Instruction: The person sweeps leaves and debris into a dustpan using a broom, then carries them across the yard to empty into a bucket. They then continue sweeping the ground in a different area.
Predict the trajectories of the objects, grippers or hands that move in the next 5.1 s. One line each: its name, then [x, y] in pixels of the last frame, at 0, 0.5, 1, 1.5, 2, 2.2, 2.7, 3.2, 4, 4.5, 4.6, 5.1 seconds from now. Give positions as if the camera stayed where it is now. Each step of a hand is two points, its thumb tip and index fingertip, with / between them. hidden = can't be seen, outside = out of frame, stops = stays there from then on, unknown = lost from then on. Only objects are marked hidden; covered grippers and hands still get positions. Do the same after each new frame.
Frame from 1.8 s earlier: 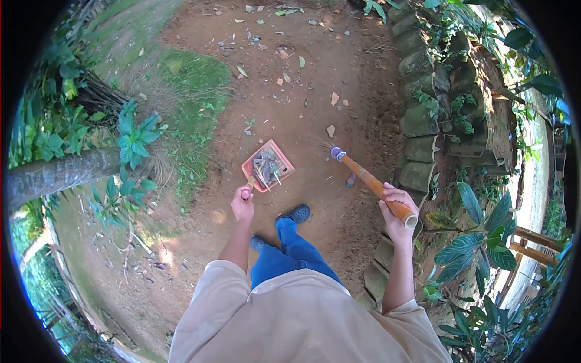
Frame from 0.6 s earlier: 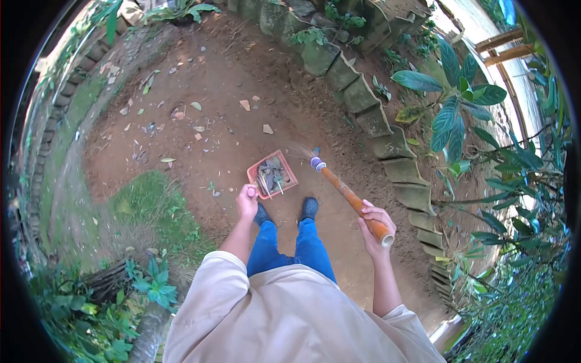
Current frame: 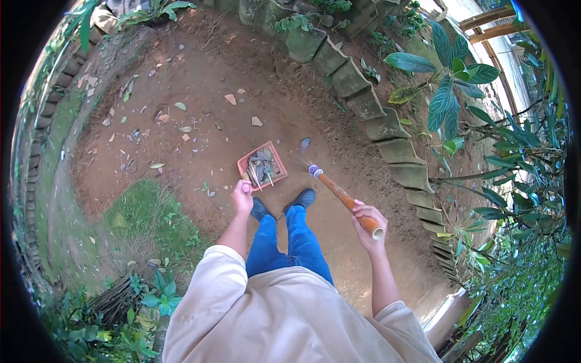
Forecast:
broom with bamboo handle: [338, 192] [352, 181] [334, 193] [343, 189] [326, 183] [315, 174] [251, 122] [192, 88] [193, 108] [201, 124] [197, 119] [159, 92]
orange long-handled dustpan: [262, 167] [263, 169] [261, 169] [258, 170] [242, 163] [231, 160] [197, 162] [187, 158] [196, 177] [210, 192] [209, 190] [199, 168]
left hand: [250, 189]/[249, 183] [249, 191]/[247, 185] [250, 191]/[248, 185] [243, 192]/[241, 186] [227, 189]/[222, 183] [219, 188]/[212, 182] [196, 192]/[189, 190] [202, 182]/[192, 184] [220, 199]/[212, 203] [235, 210]/[229, 216] [236, 209]/[229, 215] [231, 181]/[226, 189]
right hand: [354, 217]/[358, 216] [366, 209]/[372, 208] [362, 217]/[369, 214] [368, 217]/[377, 215] [358, 212]/[367, 210] [351, 205]/[360, 201] [284, 138]/[286, 132] [219, 92]/[215, 87] [224, 94]/[219, 86] [235, 105]/[229, 100] [227, 101]/[221, 97] [180, 81]/[176, 79]

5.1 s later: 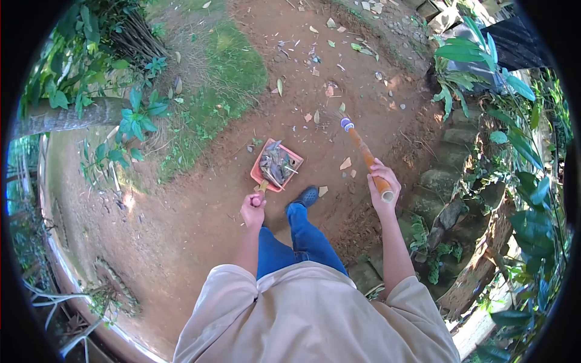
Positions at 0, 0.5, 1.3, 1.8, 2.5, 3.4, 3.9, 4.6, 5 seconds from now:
broom with bamboo handle: [363, 151] [368, 167] [364, 159] [344, 197] [341, 187] [326, 224] [324, 224] [323, 232] [337, 220]
orange long-handled dustpan: [277, 165] [282, 164] [271, 178] [270, 182] [259, 197] [254, 204] stops
left hand: [265, 201]/[257, 196] [271, 207]/[264, 202] [258, 219]/[253, 214] [260, 223]/[255, 217] [248, 236]/[243, 232] [245, 241]/[242, 236] [246, 240]/[243, 236] [246, 243]/[242, 239] [243, 242]/[236, 239]
right hand: [370, 176]/[374, 175] [395, 192]/[403, 187] [377, 182]/[382, 182] [371, 217]/[377, 214] [362, 211]/[366, 211] [350, 247]/[354, 248] [335, 247]/[337, 248] [347, 253]/[353, 253] [364, 242]/[372, 241]

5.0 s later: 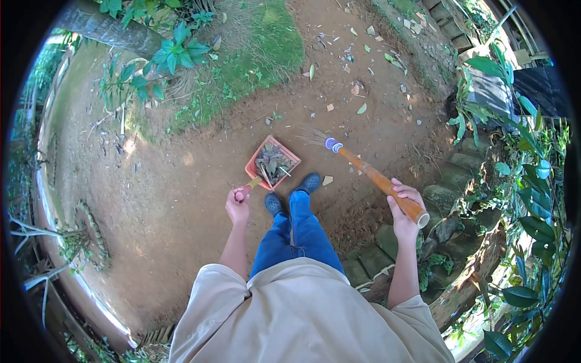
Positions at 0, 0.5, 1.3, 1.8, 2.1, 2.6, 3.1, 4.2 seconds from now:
broom with bamboo handle: [368, 171] [397, 125] [345, 1] outside outside outside outside outside
orange long-handled dustpan: [272, 162] [268, 134] [247, 57] [231, 35] [226, 32] [232, 30] stops
left hand: [248, 196]/[243, 191] [241, 172]/[233, 166] [230, 92]/[217, 89] [229, 63]/[217, 62] [226, 54]/[216, 54] [230, 49]/[220, 50] [234, 48]/[223, 50] [235, 53]/[225, 52]
right hand: [389, 199]/[399, 196] [419, 155]/[430, 151] [380, 21]/[390, 13] outside outside outside outside outside

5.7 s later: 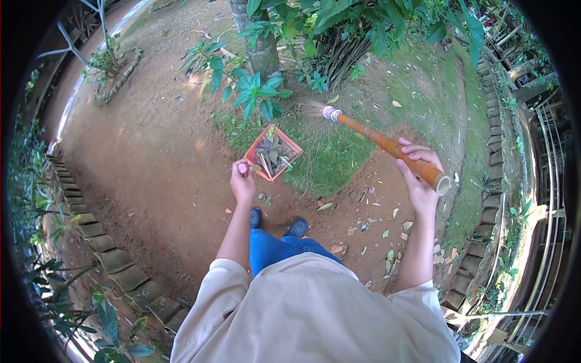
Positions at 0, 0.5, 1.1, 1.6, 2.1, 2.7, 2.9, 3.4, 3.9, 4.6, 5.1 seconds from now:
broom with bamboo handle: [374, 137] [363, 144] [354, 132] [371, 156] [410, 175] [413, 258] [412, 271] [425, 280] [420, 286] [421, 307] [401, 301]
orange long-handled dustpan: [273, 152] [273, 152] [271, 153] [270, 152] [284, 147] [320, 175] [337, 198] [372, 240] [379, 246] [377, 252] [355, 253]
left hand: [250, 168]/[244, 161] [249, 165]/[243, 158] [246, 169]/[239, 162] [244, 173]/[238, 167] [244, 172]/[240, 166] [278, 180]/[277, 171] [296, 200]/[297, 192] [342, 240]/[344, 235] [359, 249]/[362, 245] [351, 259]/[354, 255] [324, 261]/[326, 257]
right hand: [398, 161]/[409, 156] [393, 163]/[403, 155] [376, 152]/[384, 146] [418, 184]/[433, 176] [438, 209]/[457, 206] [422, 285]/[435, 289] [416, 293]/[426, 296] [422, 294]/[427, 295] [414, 301]/[419, 302] [411, 329]/[415, 330] [393, 319]/[396, 320]

